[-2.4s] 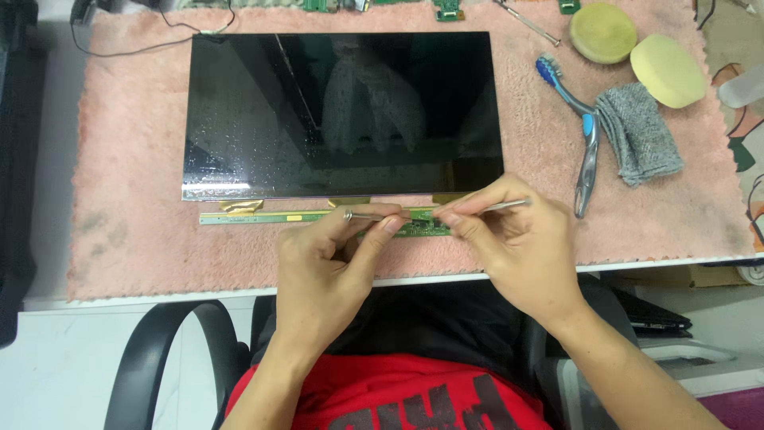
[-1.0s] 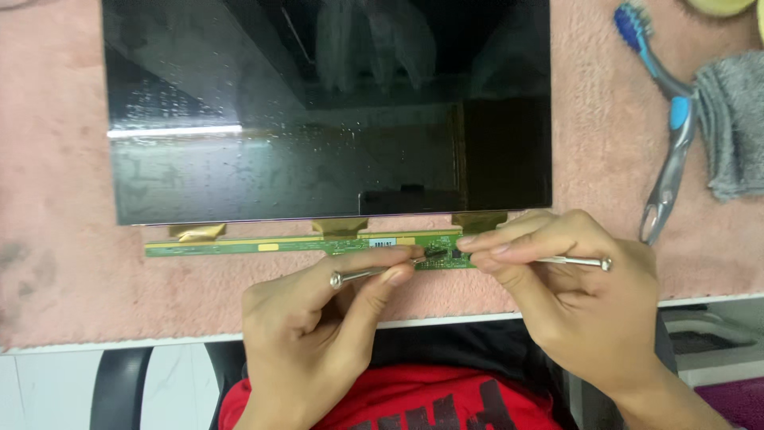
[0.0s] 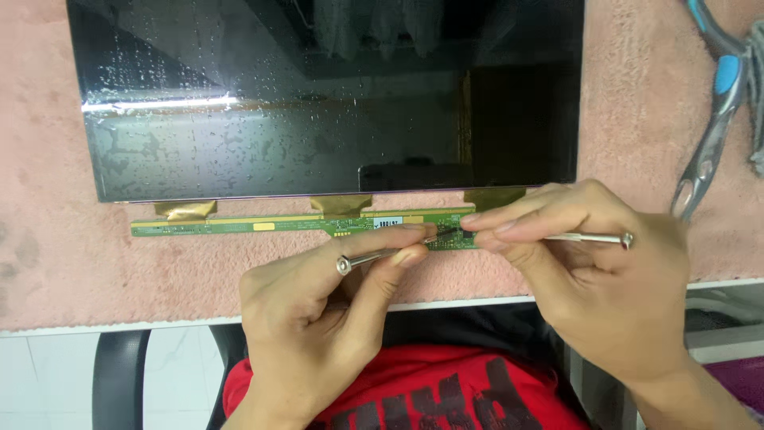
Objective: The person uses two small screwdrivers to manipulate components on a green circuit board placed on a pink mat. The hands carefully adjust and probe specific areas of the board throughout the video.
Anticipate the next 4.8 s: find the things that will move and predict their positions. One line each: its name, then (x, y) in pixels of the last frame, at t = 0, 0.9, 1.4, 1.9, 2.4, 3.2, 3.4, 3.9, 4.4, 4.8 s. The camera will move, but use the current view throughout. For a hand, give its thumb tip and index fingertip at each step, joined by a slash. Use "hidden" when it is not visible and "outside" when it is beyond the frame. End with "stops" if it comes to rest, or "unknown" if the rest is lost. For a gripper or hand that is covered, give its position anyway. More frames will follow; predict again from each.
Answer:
small silver precision screwdriver: (396, 250) (397, 248) (368, 258) (378, 257) (379, 255) (379, 255) (380, 256) (381, 256) (379, 249) (389, 243)
small silver precision screwdriver: (547, 236) (556, 239) (569, 221) (556, 235) (552, 238) (549, 238) (550, 238) (548, 238) (549, 234) (554, 234)
left hand: (410, 248)/(413, 235) (412, 251)/(414, 235) (376, 258)/(390, 245) (387, 258)/(398, 245) (390, 256)/(397, 242) (390, 258)/(395, 243) (392, 258)/(397, 242) (392, 257)/(397, 242) (396, 253)/(397, 238) (407, 245)/(410, 232)
right hand: (490, 230)/(497, 237) (487, 241)/(513, 236) (520, 223)/(527, 203) (515, 232)/(534, 228) (509, 232)/(533, 230) (506, 233)/(530, 229) (503, 234)/(528, 229) (501, 238)/(524, 226) (510, 232)/(535, 224) (511, 228)/(535, 223)

